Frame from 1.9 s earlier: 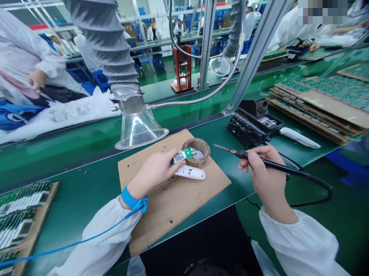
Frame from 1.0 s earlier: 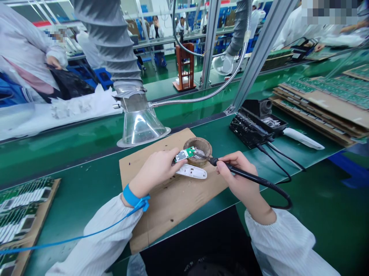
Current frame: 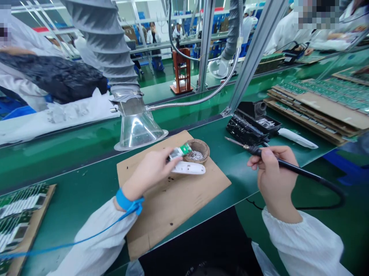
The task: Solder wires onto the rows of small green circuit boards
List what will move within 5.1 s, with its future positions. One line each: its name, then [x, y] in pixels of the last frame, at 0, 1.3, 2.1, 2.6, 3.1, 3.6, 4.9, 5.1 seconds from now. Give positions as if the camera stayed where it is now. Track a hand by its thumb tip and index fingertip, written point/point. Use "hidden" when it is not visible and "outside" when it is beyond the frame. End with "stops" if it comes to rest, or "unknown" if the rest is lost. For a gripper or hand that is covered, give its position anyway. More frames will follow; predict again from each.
black soldering iron: [266, 155] hidden [234, 163] [239, 161] [235, 180] [197, 178] [193, 179] [191, 179]
small green circuit board with display: [179, 152] [185, 153] [184, 153] [185, 153] [155, 181] [157, 176] stops
white plastic casing: [189, 168] [191, 171] [174, 156] [186, 164] [159, 197] [148, 190] stops
thin solder wire: hidden hidden [163, 209] [162, 210] [122, 236] [117, 229] stops
left hand: [182, 156]/[176, 157] [189, 159]/[181, 162] [181, 156]/[184, 164] [186, 157]/[183, 165] [156, 186]/[154, 182] [133, 169]/[135, 171] [154, 179]/[152, 181] [154, 179]/[152, 181]

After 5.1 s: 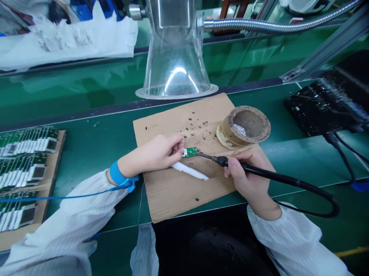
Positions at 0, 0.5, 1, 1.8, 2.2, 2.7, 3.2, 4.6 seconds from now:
black soldering iron: [236, 164] [233, 165] [233, 166] [247, 164] [269, 164] outside [345, 156] outside
small green circuit board with display: [187, 153] [188, 152] [188, 153] [185, 152] [184, 152] [227, 133] [231, 132] [236, 126]
white plastic casing: [188, 170] [188, 170] [188, 170] [188, 170] [189, 180] [275, 177] [278, 168] [292, 168]
thin solder wire: [141, 201] [141, 202] [141, 202] [132, 202] [133, 204] hidden hidden hidden
left hand: [181, 152]/[179, 154] [182, 152]/[179, 154] [184, 151]/[181, 154] [185, 157]/[174, 150] [184, 158]/[179, 153] [227, 143]/[220, 135] [234, 140]/[226, 135] [238, 135]/[228, 128]
right hand: [226, 158]/[230, 163] [221, 162]/[227, 164] [222, 162]/[226, 164] [239, 160]/[241, 158] [262, 159]/[264, 156] outside [336, 139]/[321, 151] outside/[350, 146]

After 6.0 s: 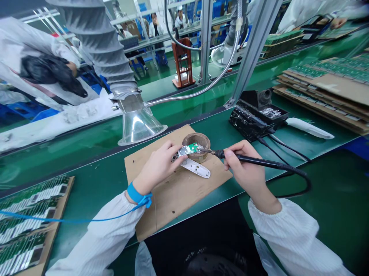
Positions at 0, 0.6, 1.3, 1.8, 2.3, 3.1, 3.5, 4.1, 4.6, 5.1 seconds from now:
black soldering iron: [233, 156] [228, 156] [245, 152] [271, 146] [264, 151] [244, 154] [231, 154] [227, 154] stops
small green circuit board with display: [187, 150] [187, 150] [185, 144] [180, 138] [187, 150] stops
white plastic casing: [194, 167] [194, 167] [191, 165] [183, 161] [194, 168] stops
left hand: [185, 156]/[184, 149] [185, 156]/[183, 151] [183, 152]/[182, 145] [177, 144]/[175, 135] [185, 156]/[183, 149] [186, 156]/[182, 152] [187, 157]/[181, 152] [188, 155]/[181, 153] stops
right hand: [224, 150]/[227, 155] [218, 151]/[222, 154] [236, 145]/[238, 148] [265, 137]/[265, 143] [257, 142]/[257, 147] [236, 145]/[237, 150] [221, 147]/[224, 152] [217, 148]/[221, 152] stops

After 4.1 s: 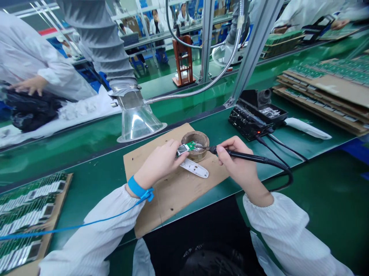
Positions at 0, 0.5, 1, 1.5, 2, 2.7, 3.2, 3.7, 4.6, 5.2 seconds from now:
black soldering iron: [226, 153] [226, 152] [226, 152] [255, 144] [264, 142] [253, 149] [306, 122] [306, 88] [268, 93] [268, 93]
small green circuit board with display: [186, 148] [186, 148] [185, 148] [185, 148] [187, 149] [186, 149] [176, 154] [157, 166] [154, 160] [153, 159]
white plastic casing: [193, 167] [192, 167] [192, 167] [191, 165] [198, 179] [195, 170] [187, 173] [173, 181] [170, 179] [165, 178]
left hand: [187, 154]/[180, 151] [187, 153]/[180, 153] [188, 152]/[181, 153] [184, 149]/[178, 152] [185, 152]/[178, 154] [185, 154]/[179, 154] [176, 159]/[172, 158] [158, 172]/[154, 169] [153, 162]/[159, 163] [151, 162]/[157, 159]
right hand: [216, 147]/[220, 151] [216, 146]/[220, 150] [216, 145]/[220, 151] [248, 135]/[248, 141] [259, 133]/[259, 140] [245, 140]/[246, 145] [308, 114]/[303, 117] [297, 82]/[304, 91] [239, 152]/[239, 147] [157, 165]/[156, 167]

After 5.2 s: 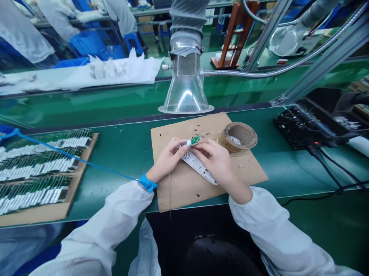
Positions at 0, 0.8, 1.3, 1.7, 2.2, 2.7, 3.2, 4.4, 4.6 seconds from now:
small green circuit board with display: [190, 143] [195, 153] [197, 154] [196, 155] [196, 157] [198, 158] [199, 157] [217, 137] [218, 137]
white plastic casing: [199, 166] [199, 170] [198, 168] [198, 169] [206, 173] [206, 174] [205, 174] [225, 154] [225, 153]
thin solder wire: [170, 193] [170, 203] [169, 203] [169, 200] [171, 198] stops
left hand: [189, 145]/[191, 143] [194, 152]/[196, 150] [195, 153]/[196, 151] [195, 154]/[196, 151] [196, 158]/[197, 152] [196, 161]/[198, 153] [200, 161]/[199, 154] [216, 140]/[214, 135] [217, 139]/[215, 134]
right hand: [193, 150]/[190, 151] [197, 163]/[195, 163] [202, 167]/[196, 165] [208, 170]/[195, 164] [242, 172]/[242, 168] [238, 169]/[236, 169] [252, 170]/[249, 170] [250, 148]/[237, 151] [249, 145]/[235, 149]

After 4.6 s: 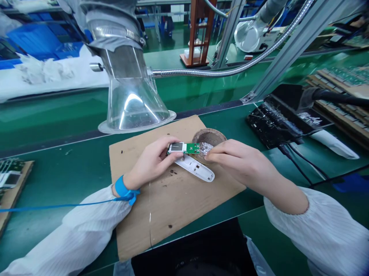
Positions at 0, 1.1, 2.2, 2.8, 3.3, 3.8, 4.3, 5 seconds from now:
small green circuit board with display: [185, 148] [191, 152] stops
left hand: [183, 152]/[182, 145] [189, 157]/[189, 148] [190, 158]/[193, 148] stops
right hand: [218, 157]/[204, 163] [216, 154]/[209, 159] [216, 153]/[209, 160] [213, 156]/[210, 159] [213, 156]/[210, 159] [212, 158]/[210, 159] [211, 159]/[210, 159] [211, 163]/[209, 160]

